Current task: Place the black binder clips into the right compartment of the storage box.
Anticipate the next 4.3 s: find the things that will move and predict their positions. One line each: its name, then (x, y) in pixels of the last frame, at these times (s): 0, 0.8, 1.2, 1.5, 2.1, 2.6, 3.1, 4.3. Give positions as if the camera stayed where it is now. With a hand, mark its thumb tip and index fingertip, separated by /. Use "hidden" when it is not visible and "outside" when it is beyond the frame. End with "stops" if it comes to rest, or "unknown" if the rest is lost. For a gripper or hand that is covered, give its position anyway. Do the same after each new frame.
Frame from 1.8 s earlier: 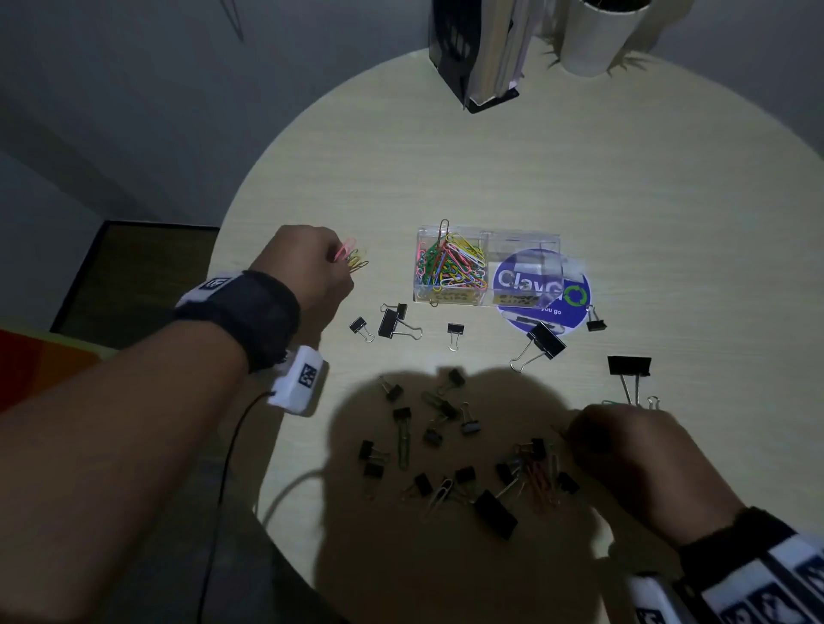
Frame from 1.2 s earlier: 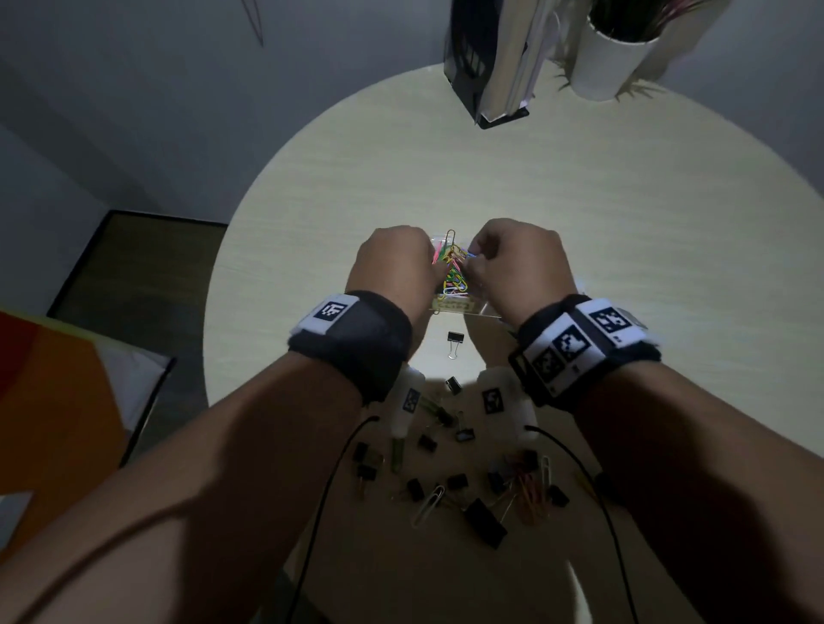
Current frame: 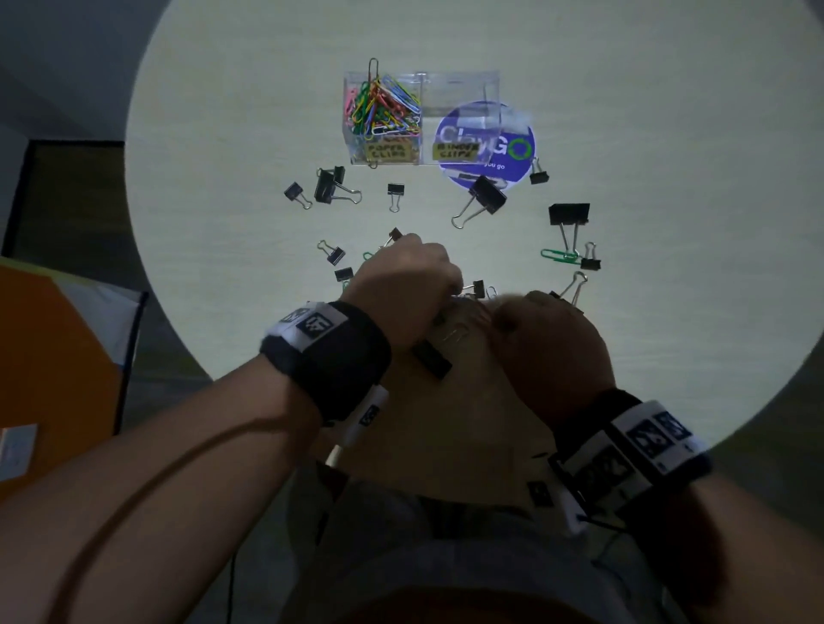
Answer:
bunch of yellow and green paper clips: hidden (550, 250) (550, 252) (521, 250) hidden hidden hidden (393, 83)
bunch of green and blue paper clips: hidden hidden hidden (376, 259) (377, 261) (346, 288) (358, 290) (360, 86)
left hand: (437, 289)/(446, 301) (419, 284)/(407, 293) (413, 291)/(403, 297) (356, 231)/(357, 243) (366, 257)/(367, 253) (336, 296)/(328, 296) (341, 313)/(339, 316) (362, 72)/(353, 103)
right hand: (487, 316)/(495, 324) (568, 258)/(558, 250) (560, 270)/(567, 261) (527, 261)/(538, 268) (514, 276)/(525, 277) (511, 271)/(515, 265) (505, 270)/(508, 267) (406, 74)/(411, 104)

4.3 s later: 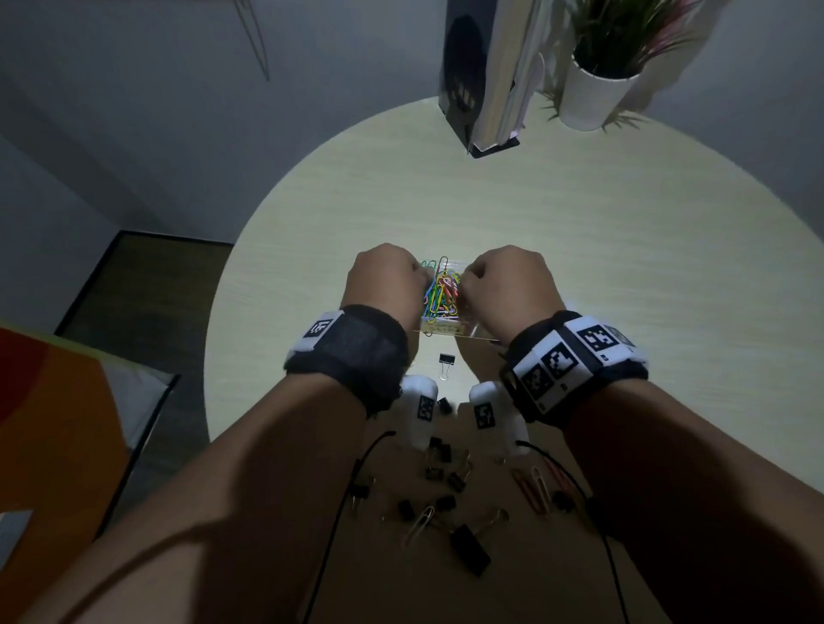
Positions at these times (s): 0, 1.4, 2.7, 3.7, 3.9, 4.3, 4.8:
large black binder clip: (614, 405) (614, 405) (614, 405) (614, 405) (614, 405) (582, 442) (543, 489)
medium black binder clip: (385, 350) (385, 350) (385, 350) (385, 350) (385, 350) (392, 399) (401, 447)
pink paper clip: hidden (623, 424) (667, 377) hidden hidden hidden hidden
left hand: (433, 269)/(421, 288) (500, 502)/(507, 478) (353, 389)/(355, 391) (403, 271)/(406, 282) (383, 320)/(375, 304) (421, 497)/(397, 414) (394, 471)/(407, 457)
right hand: (471, 277)/(472, 297) (639, 440)/(634, 436) (654, 399)/(656, 381) (479, 266)/(477, 268) (583, 353)/(604, 337) (516, 528)/(561, 448) (564, 530)/(550, 514)

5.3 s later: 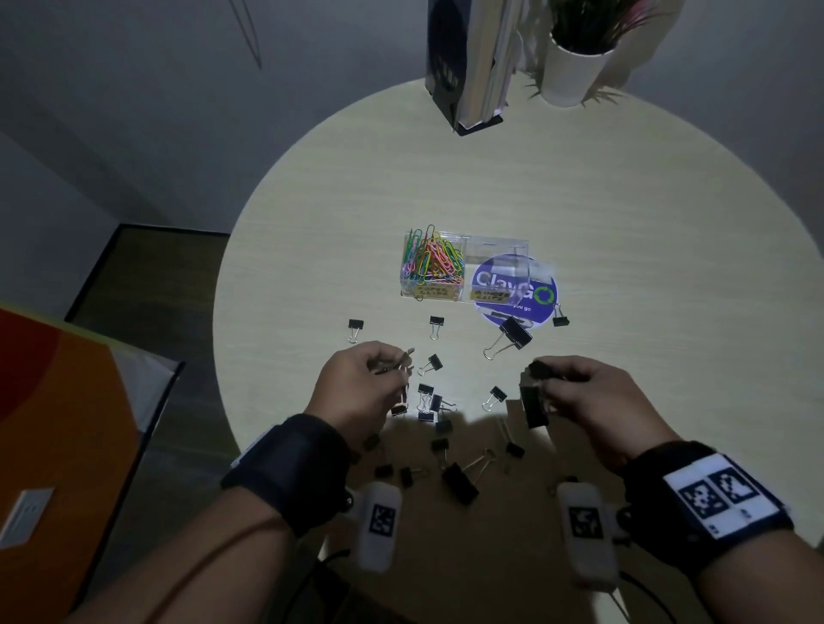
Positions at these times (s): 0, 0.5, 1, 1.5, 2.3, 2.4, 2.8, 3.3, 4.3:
large black binder clip: (515, 333) (515, 333) (515, 333) (515, 333) (502, 395) (502, 397) (519, 338) (509, 242) (510, 267)
large black binder clip: (533, 404) (533, 269) (497, 264) (478, 271) (478, 271) (478, 271) (478, 271) hidden hidden
medium black binder clip: (397, 368) (492, 225) hidden hidden hidden hidden hidden hidden hidden
small black binder clip: (436, 322) (436, 322) (436, 322) (436, 322) (441, 355) (439, 356) (452, 286) hidden hidden
small black binder clip: (560, 319) (560, 319) (560, 319) (560, 319) (513, 370) (514, 371) (551, 312) hidden hidden
left hand: (402, 376)/(408, 371) (494, 242)/(502, 227) (465, 250)/(476, 221) (374, 285)/(381, 276) (428, 352)/(438, 351) (427, 354)/(435, 353) (437, 295)/(447, 292) (473, 244)/(479, 234) (410, 506)/(380, 423)
right hand: (541, 390)/(534, 369) (542, 250)/(539, 232) (514, 237)/(507, 221) (558, 271)/(564, 263) (493, 378)/(497, 373) (493, 381)/(497, 374) (528, 321)/(534, 316) (517, 237)/(509, 223) (440, 501)/(486, 438)

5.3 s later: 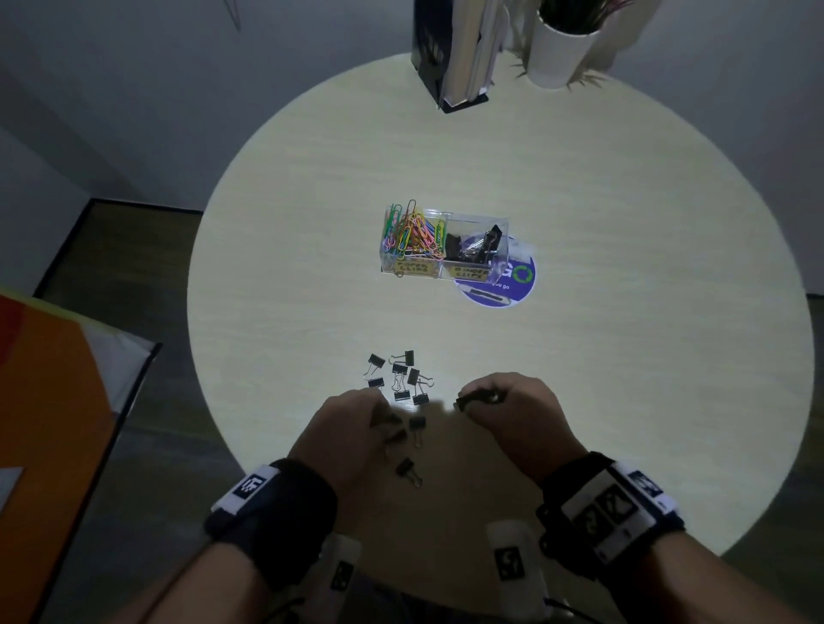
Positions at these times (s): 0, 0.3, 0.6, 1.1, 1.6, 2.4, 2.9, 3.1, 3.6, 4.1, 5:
large black binder clip: (479, 398) (503, 326) (495, 225) (462, 236) (467, 242) (467, 242) hidden hidden hidden hidden hidden
small black binder clip: (542, 454) (542, 454) (542, 454) (542, 454) (542, 454) (420, 447) (445, 439) (491, 401) (548, 250) (491, 219) hidden
left hand: (402, 429)/(386, 425) (403, 361)/(392, 361) (448, 235)/(447, 241) (411, 224)/(423, 226) (405, 339)/(394, 322) (397, 395)/(406, 366) (386, 383)/(397, 382) (379, 370)/(390, 373) (469, 212)/(480, 208) (436, 197)/(443, 183) (392, 430)/(384, 390)
right hand: (469, 408)/(463, 401) (500, 343)/(492, 331) (501, 236)/(494, 225) (454, 228)/(459, 229) (511, 299)/(519, 290) (420, 478)/(420, 442) (439, 445)/(435, 451) (469, 410)/(462, 403) (526, 255)/(521, 249) (492, 221)/(483, 217) (426, 422)/(417, 408)

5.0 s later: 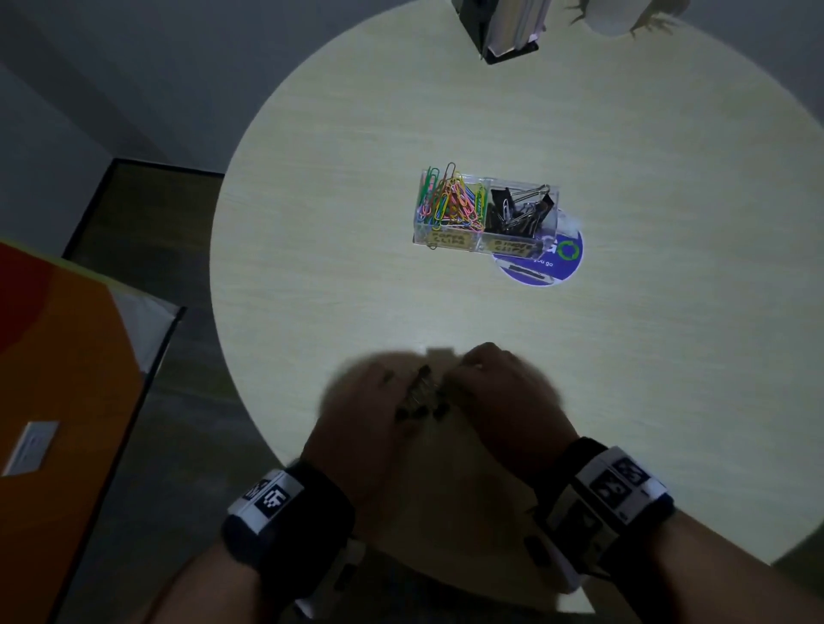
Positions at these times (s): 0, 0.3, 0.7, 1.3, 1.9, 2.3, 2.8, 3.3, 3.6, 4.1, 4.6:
bunch of small black binder clips: (404, 409) (410, 375) (409, 337) (496, 197) hidden hidden hidden hidden hidden hidden hidden
bunch of small black binder clips: hidden (459, 384) (506, 359) (546, 191) hidden hidden hidden hidden hidden hidden hidden
pair of small black binder clips: hidden hidden (464, 370) (464, 370) (453, 369) (470, 369) (490, 369) (509, 369) (554, 263) (572, 182) (543, 182)
pair of small black binder clips: hidden hidden (414, 412) (414, 412) (414, 412) (408, 392) (401, 367) (394, 342) (474, 227) (512, 192) (500, 183)
left hand: (422, 414)/(413, 370) (414, 401)/(413, 384) (406, 348)/(411, 346) (501, 200)/(501, 186) (416, 422)/(417, 364) (397, 398)/(403, 384) (392, 396)/(400, 386) (395, 351)/(407, 349) (471, 237)/(483, 226) (514, 187)/(518, 178) (489, 159)/(505, 158)
right hand: (457, 406)/(447, 391) (465, 392)/(468, 384) (498, 374)/(492, 366) (546, 200)/(529, 185) (426, 396)/(444, 351) (448, 419)/(449, 415) (472, 413)/(473, 407) (490, 384)/(491, 366) (540, 273)/(542, 254) (554, 193)/(555, 173) (531, 197)/(531, 173)

